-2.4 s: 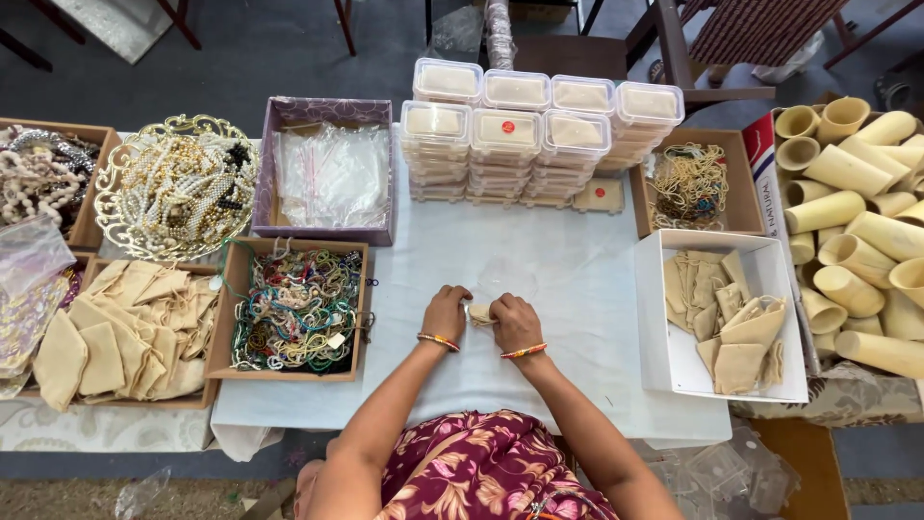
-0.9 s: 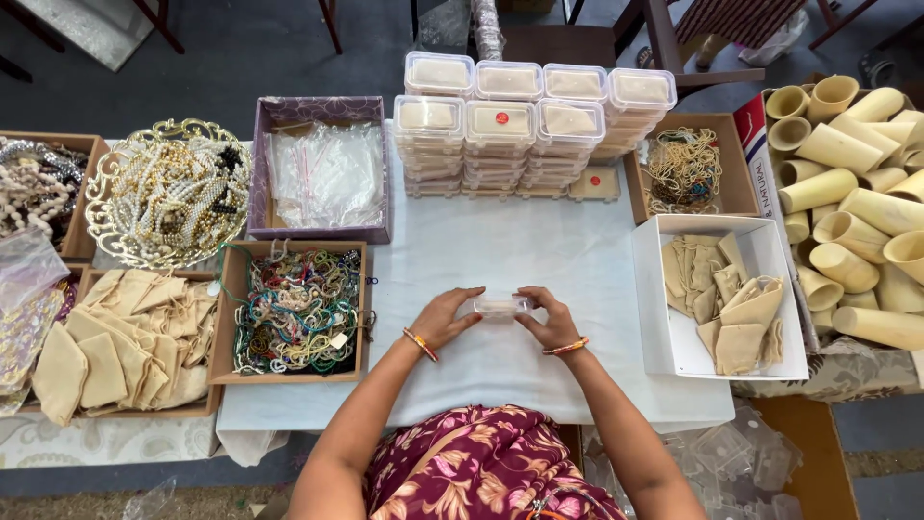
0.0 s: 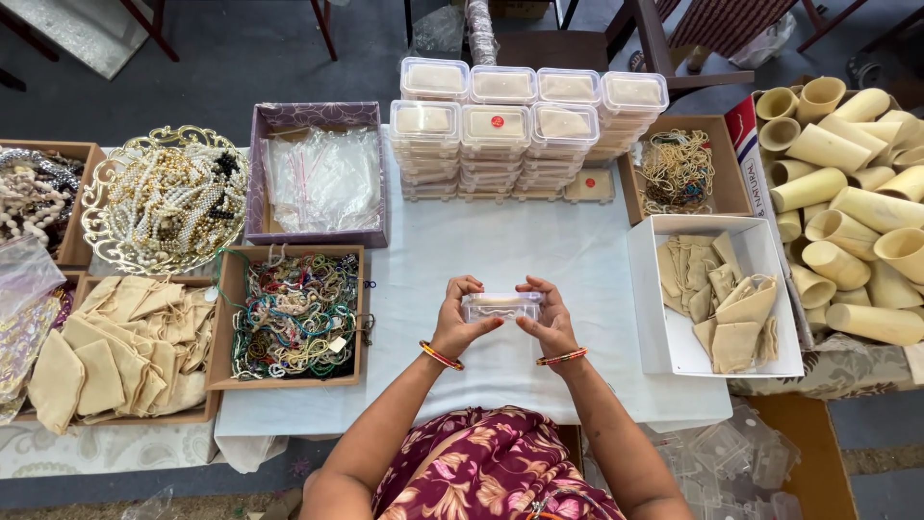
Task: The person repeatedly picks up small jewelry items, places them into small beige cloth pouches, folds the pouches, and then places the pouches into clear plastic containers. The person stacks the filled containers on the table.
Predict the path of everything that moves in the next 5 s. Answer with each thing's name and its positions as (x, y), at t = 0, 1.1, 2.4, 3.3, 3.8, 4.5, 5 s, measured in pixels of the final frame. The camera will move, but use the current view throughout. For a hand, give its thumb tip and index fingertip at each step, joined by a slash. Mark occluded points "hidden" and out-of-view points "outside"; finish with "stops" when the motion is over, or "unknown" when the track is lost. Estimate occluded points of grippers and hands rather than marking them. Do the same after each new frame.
clear plastic container: (501, 306) (507, 304) (593, 182) stops
beige cloth pouch: (501, 305) (507, 307) (591, 178) stops
red bead necklace: hidden hidden hidden (462, 300) (475, 285) (482, 307) (473, 278)
left hand: (502, 321)/(482, 291) (501, 304)/(496, 290) (282, 273)/(275, 276) (449, 269)/(461, 275) (473, 269)/(482, 270) (470, 292)/(474, 290) (473, 280)/(474, 269)
right hand: (515, 321)/(524, 282) (526, 305)/(527, 283) (517, 302)/(520, 279) (487, 311)/(487, 311) (483, 300)/(483, 302) (486, 298)/(485, 291) (477, 296)/(484, 293)

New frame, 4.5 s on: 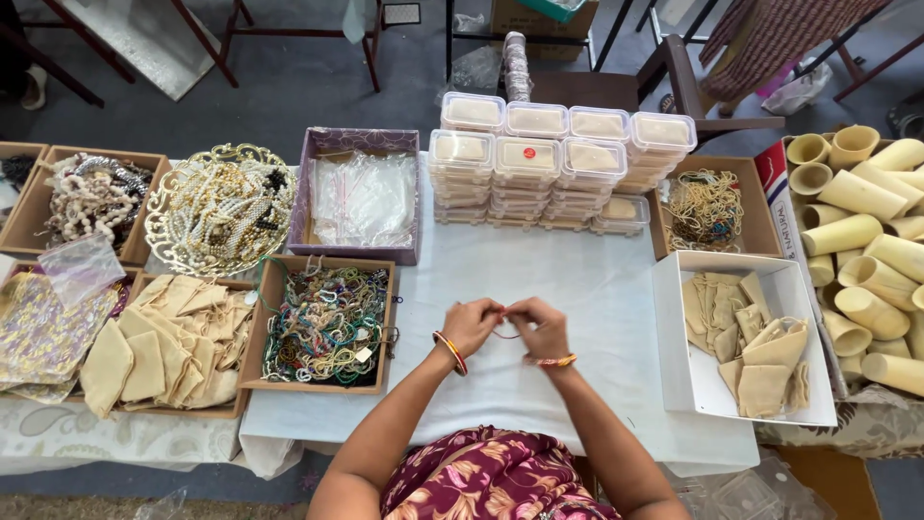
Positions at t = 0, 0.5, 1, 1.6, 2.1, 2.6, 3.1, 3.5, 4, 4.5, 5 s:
red bead necklace: (505, 322) (499, 293) (502, 300) (496, 313) (528, 310) (529, 323) stops
bunch of clear plastic bags: (362, 199) (362, 199) (362, 199) (362, 199) (362, 199) (360, 186) (369, 184) (359, 170) (351, 170) (356, 179) (356, 187)
left hand: (494, 306)/(498, 305) (499, 295)/(500, 284) (499, 306)/(501, 304) (496, 303)/(498, 305) (381, 216)/(352, 198) (346, 198)/(323, 200) (342, 182)/(343, 209) (376, 186)/(343, 186) (368, 206)/(366, 203) (367, 202)/(349, 166) (367, 164)/(364, 167)
right hand: (510, 313)/(509, 307) (501, 311)/(508, 309) (506, 306)/(508, 300) (504, 303)/(506, 292) (533, 304)/(541, 303) (535, 318)/(540, 319) stops

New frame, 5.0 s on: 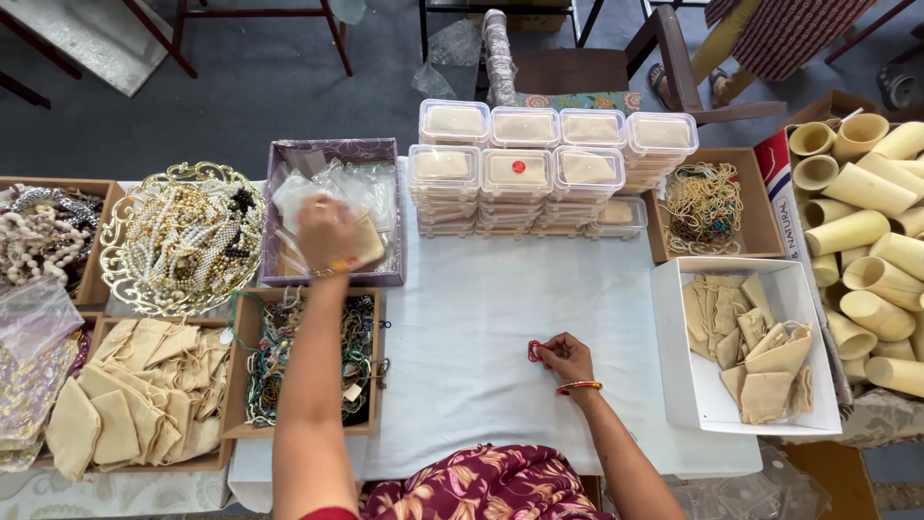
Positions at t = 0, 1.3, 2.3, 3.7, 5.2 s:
red bead necklace: (534, 351) (515, 356) (499, 360) (518, 353) (535, 361)
small clear zip bag: (329, 207) (505, 360) (497, 371) (522, 351) (531, 355)
left hand: (342, 204)/(340, 206) (505, 356)/(515, 353) (502, 358)/(504, 350) (509, 355)/(518, 342) (531, 358)/(525, 337)
right hand: (539, 348)/(544, 349) (526, 362)/(523, 357) (503, 388)/(499, 389) (522, 364)/(528, 331) (548, 344)/(544, 334)

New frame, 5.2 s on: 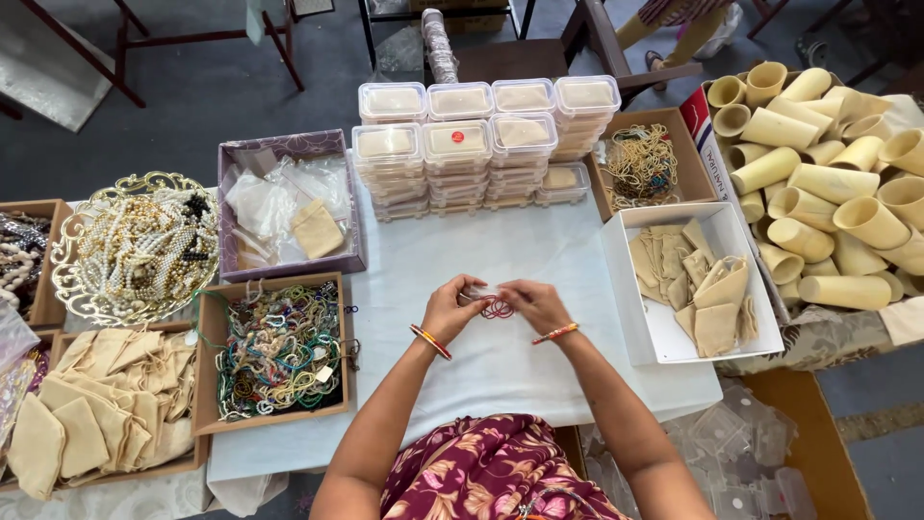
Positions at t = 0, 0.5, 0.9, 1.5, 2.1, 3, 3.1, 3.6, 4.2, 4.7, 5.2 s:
red bead necklace: (495, 308) (482, 305) (476, 304) (535, 275) (496, 306) (481, 319) hidden hidden hidden hidden hidden
small clear zip bag: (491, 303) (477, 301) (471, 301) (530, 271) (496, 304) (481, 316) hidden hidden hidden hidden hidden
beige cloth pouch: hidden (652, 260) (620, 263) (472, 278) (466, 273) (468, 280) (463, 277) (474, 290) stops
left hand: (489, 303)/(482, 286) (478, 296)/(474, 297) (470, 293)/(466, 297) (511, 302)/(504, 279) (470, 294)/(483, 288) (468, 307)/(480, 291) (473, 309)/(485, 293) (474, 323)/(486, 308) (477, 342)/(477, 313) (449, 322)/(442, 322) (474, 313)/(465, 305)
right hand: (507, 292)/(502, 284) (642, 264)/(650, 258) (623, 238)/(623, 240) (535, 266)/(542, 255) (501, 301)/(499, 292) (479, 302)/(494, 302) (483, 302)/(500, 300) (485, 311)/(502, 300) (498, 324)/(505, 300) (522, 310)/(524, 306) (477, 311)/(477, 303)

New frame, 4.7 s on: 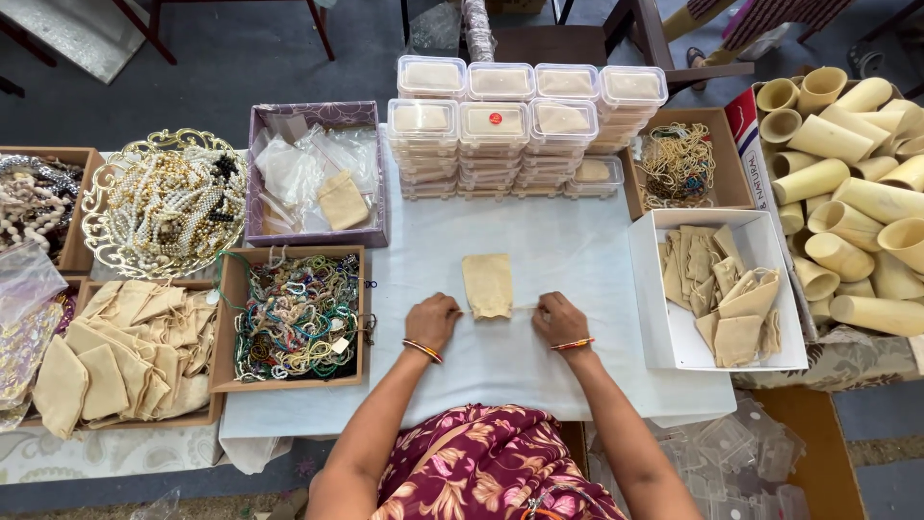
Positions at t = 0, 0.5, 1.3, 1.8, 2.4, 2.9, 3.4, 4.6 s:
beige cloth pouch: (488, 286) (488, 281) (490, 311) (488, 308) (493, 315) (493, 315) (491, 341) (499, 344)
left hand: (463, 313)/(457, 312) (490, 307)/(481, 298) (476, 346)/(484, 336) (481, 297)/(473, 298) (480, 299)/(478, 292) (492, 305)/(485, 299) (489, 327)/(482, 323) (494, 333)/(484, 332)
right hand: (539, 307)/(541, 304) (493, 305)/(494, 297) (502, 343)/(494, 333) (491, 300)/(494, 293) (490, 312)/(500, 298) (496, 304)/(495, 295) (553, 418)/(559, 416) (628, 427)/(630, 419)

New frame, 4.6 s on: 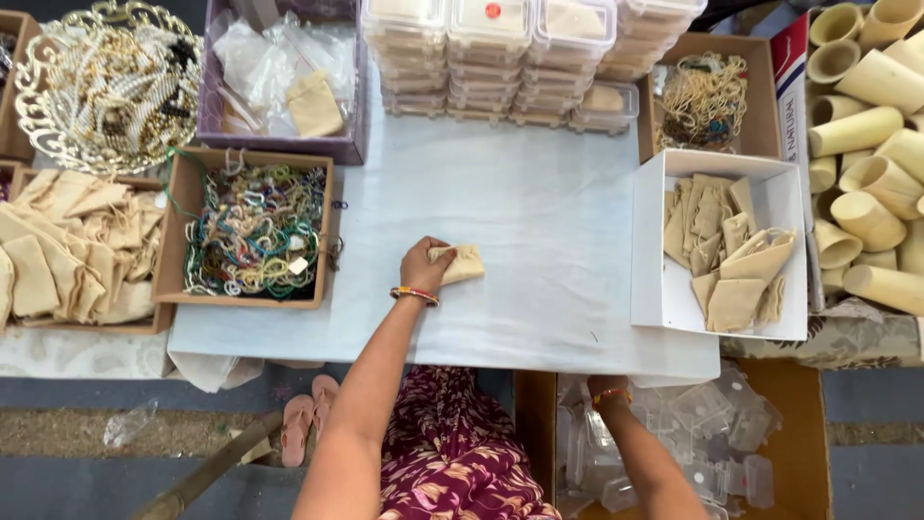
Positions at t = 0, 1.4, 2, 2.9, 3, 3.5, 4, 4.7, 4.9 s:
beige cloth pouch: (459, 263) (468, 253) (465, 245) (469, 243) (467, 243) (468, 237) (467, 243) (463, 260) (459, 259)
clear plastic container: hidden (458, 232) (463, 229) (468, 246) (467, 245) (468, 237) (467, 244) (463, 253) (461, 256)
left hand: (455, 251)/(445, 249) (465, 273)/(459, 263) (461, 283)/(458, 266) (443, 278)/(455, 266) (440, 277)/(448, 268) (453, 238)/(456, 215) (455, 273)/(455, 242) (448, 262)/(455, 235) (443, 252)/(455, 233)
right hand: (592, 368)/(595, 361) (480, 267)/(474, 263) (465, 287)/(468, 253) (479, 275)/(480, 252) (476, 278)/(477, 251) (480, 258)/(494, 212) (484, 259)/(491, 237) (464, 275)/(469, 252) (460, 270)/(463, 246)

